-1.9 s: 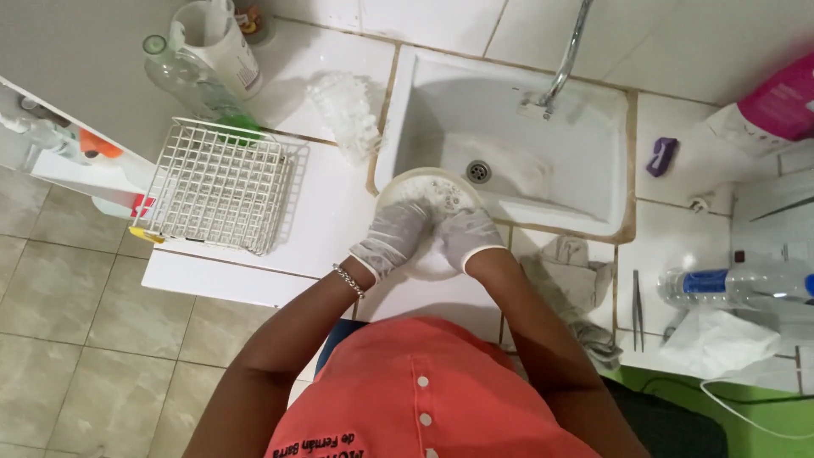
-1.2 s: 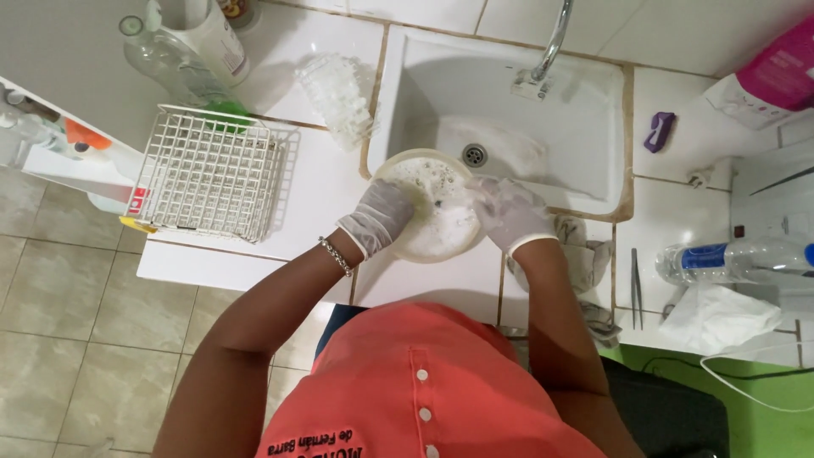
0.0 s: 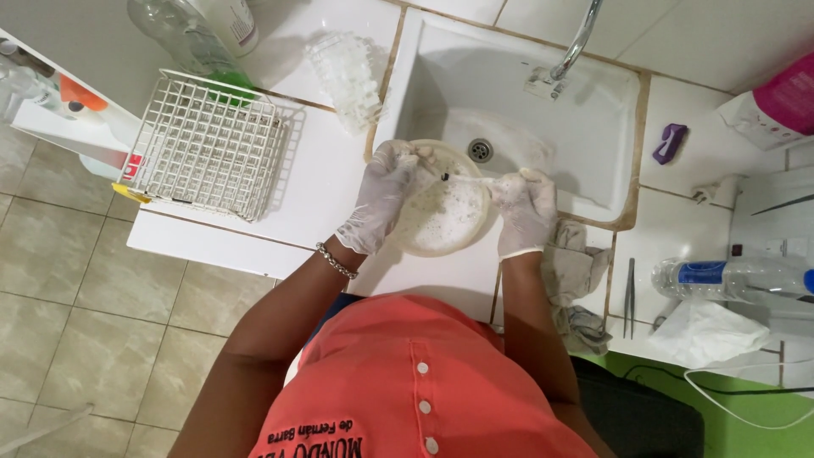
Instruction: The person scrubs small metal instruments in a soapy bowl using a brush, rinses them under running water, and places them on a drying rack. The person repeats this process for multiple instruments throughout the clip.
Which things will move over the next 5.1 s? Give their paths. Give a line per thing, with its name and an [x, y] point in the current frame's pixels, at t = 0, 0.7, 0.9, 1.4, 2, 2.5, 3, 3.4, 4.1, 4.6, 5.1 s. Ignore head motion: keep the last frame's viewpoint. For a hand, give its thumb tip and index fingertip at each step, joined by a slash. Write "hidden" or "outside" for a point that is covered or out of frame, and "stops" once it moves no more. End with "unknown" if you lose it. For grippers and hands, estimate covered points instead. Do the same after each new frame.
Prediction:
thin wire test-tube brush: [478, 178] [481, 173] [472, 177] [472, 177] [468, 177] [472, 178] [448, 193] hidden hidden hidden hidden
small clear test tube: [420, 167] [423, 168] [439, 175] [440, 177] [439, 181] [440, 185] hidden hidden [388, 119] hidden hidden
left hand: [419, 155]/[419, 149] [418, 162]/[416, 150] [426, 175]/[427, 162] [434, 175]/[431, 166] [434, 184]/[428, 175] [437, 190]/[435, 183] [429, 189]/[425, 190] [445, 202]/[439, 198] [376, 131]/[362, 117] [357, 119]/[329, 92] [359, 120]/[354, 94]
right hand: [517, 180]/[527, 174] [521, 172]/[529, 166] [491, 172]/[497, 168] [496, 171]/[507, 160] [489, 172]/[495, 159] [493, 165]/[500, 151] [451, 185]/[460, 186] [454, 188]/[464, 196] [416, 123]/[434, 116] [376, 89]/[391, 88] [379, 97]/[391, 90]

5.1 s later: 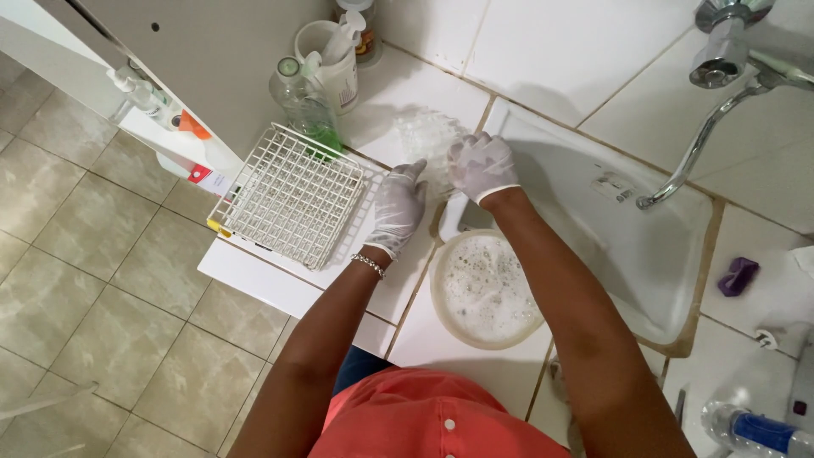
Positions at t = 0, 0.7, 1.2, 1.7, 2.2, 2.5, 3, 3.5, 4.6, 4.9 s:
small clear test tube: hidden [463, 184] [479, 238] [487, 248] [497, 261] [483, 236] [498, 236] [492, 258] stops
small soapy sponge: hidden hidden hidden [508, 257] [512, 264] [486, 254] [504, 252] stops
left hand: [424, 183]/[425, 159] [461, 199]/[453, 189] [483, 241]/[478, 229] [485, 262]/[482, 243] [491, 274]/[493, 259] [475, 258]/[479, 247] [489, 259]/[492, 246] [497, 269]/[505, 260] [491, 262]/[493, 252] [493, 258]/[497, 249]
right hand: [449, 167]/[460, 162] [504, 186]/[508, 164] [474, 282]/[486, 285] [515, 252]/[522, 241] [511, 250]/[519, 234] [495, 264]/[496, 245] [494, 257]/[508, 248] [507, 259]/[513, 259] [503, 259]/[505, 259] [498, 255]/[503, 251]

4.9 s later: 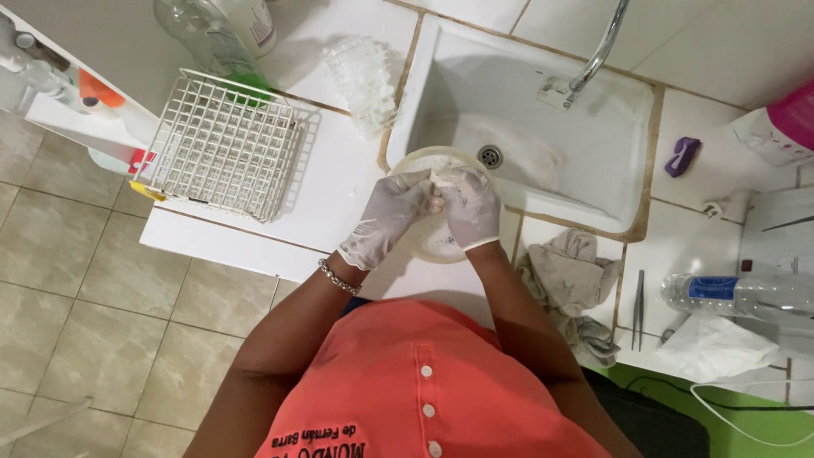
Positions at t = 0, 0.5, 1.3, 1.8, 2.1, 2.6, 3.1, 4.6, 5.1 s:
small clear test tube: [434, 181] [437, 175] [430, 163] [443, 188] [474, 173] [427, 107] [362, 44] hidden hidden
small soapy sponge: [446, 177] [452, 175] [453, 169] [430, 193] [413, 211] [420, 204] hidden hidden hidden
left hand: [434, 182]/[438, 175] [427, 181]/[434, 175] [420, 183]/[422, 167] [441, 191]/[448, 182] [432, 214]/[404, 162] [436, 214]/[413, 168] [418, 208]/[395, 170] [429, 206]/[412, 202] [446, 199]/[445, 199]
right hand: [439, 180]/[443, 175] [458, 170]/[459, 166] [465, 180]/[467, 158] [451, 196]/[450, 181] [464, 176]/[466, 170] [422, 125]/[436, 109] [377, 44]/[362, 49] unknown

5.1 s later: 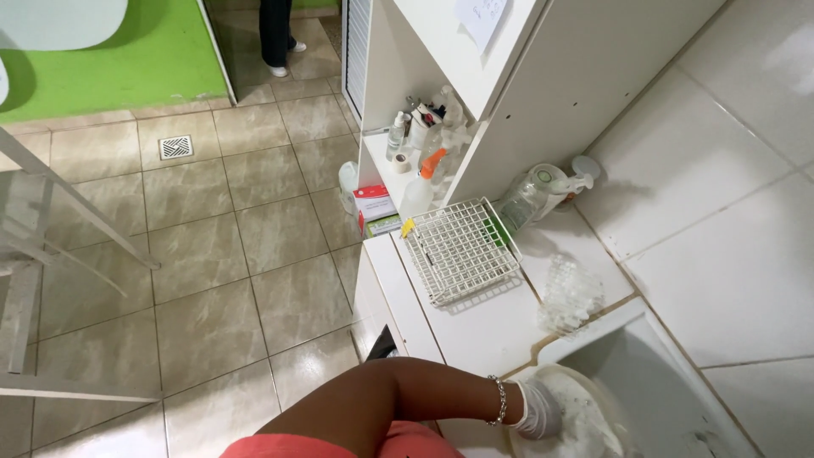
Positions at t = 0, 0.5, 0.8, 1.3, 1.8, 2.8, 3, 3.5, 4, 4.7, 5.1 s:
thin wire test-tube brush: hidden hidden hidden outside outside outside outside outside [660, 454] outside outside
small clear test tube: hidden hidden hidden hidden hidden [632, 435] [631, 431] [618, 441] [623, 447] [612, 457] outside
left hand: [537, 440]/[533, 437] [540, 398]/[534, 395] [560, 404]/[553, 401] [540, 439]/[533, 436] [555, 441]/[539, 438] [641, 450]/[651, 444] [638, 438]/[648, 435] [621, 452]/[637, 452] [631, 451]/[638, 454] outside outside

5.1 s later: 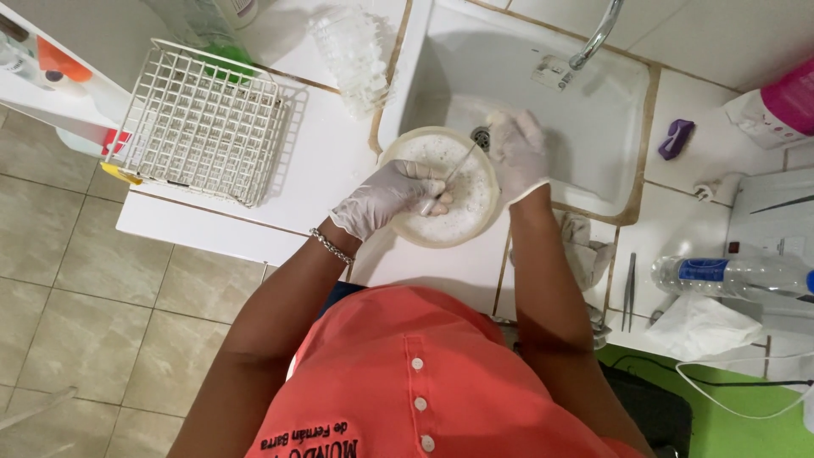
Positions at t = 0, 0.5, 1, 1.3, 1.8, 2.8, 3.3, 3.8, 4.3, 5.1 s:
small clear test tube: [434, 197] [430, 199] [428, 183] [414, 166] [400, 151] [421, 168] [424, 170] [429, 172] [445, 172] [441, 186]
small soapy sponge: hidden hidden hidden hidden hidden [447, 154] [449, 157] [457, 152] [465, 162] [458, 176]
left hand: [448, 188]/[450, 182] [444, 199]/[443, 185] [435, 198]/[438, 181] [421, 169]/[422, 160] [414, 165]/[416, 154] [421, 175]/[423, 162] [420, 183]/[422, 162] [420, 177]/[424, 165] [431, 182]/[436, 166] [439, 193]/[445, 180]
right hand: [494, 116]/[493, 118] [495, 120]/[492, 124] [504, 116]/[504, 116] [498, 138]/[494, 136] [418, 187]/[426, 177] [449, 152]/[452, 145] [452, 151]/[450, 150] [450, 149]/[451, 146] [458, 159]/[462, 151] [444, 176]/[451, 167]

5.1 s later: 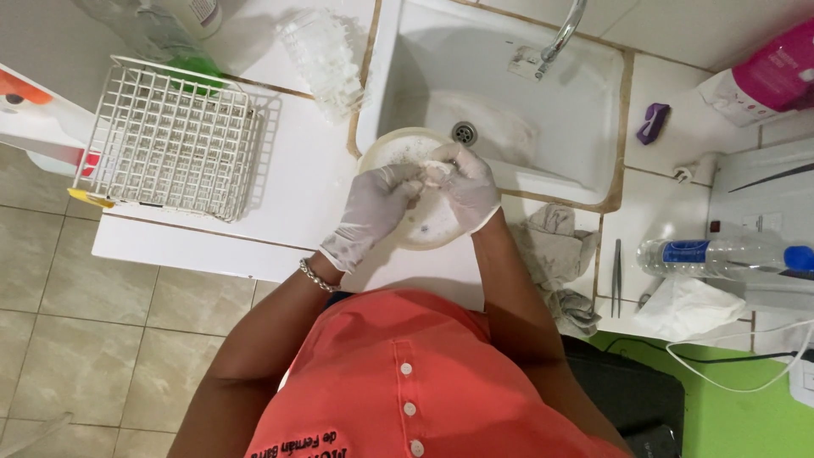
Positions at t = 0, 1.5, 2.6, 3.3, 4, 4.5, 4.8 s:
small soapy sponge: [438, 168] [433, 143] hidden hidden hidden hidden hidden
left hand: [420, 187]/[425, 173] [417, 173]/[421, 163] [396, 186]/[396, 198] [315, 68]/[309, 56] [328, 77]/[324, 69] [410, 181]/[408, 180] [420, 194]/[417, 197]
right hand: [423, 169]/[430, 160] [429, 141]/[435, 140] [423, 197]/[418, 184] [419, 178]/[419, 168] [422, 169]/[423, 165] [418, 204]/[428, 202] [447, 210]/[443, 212]

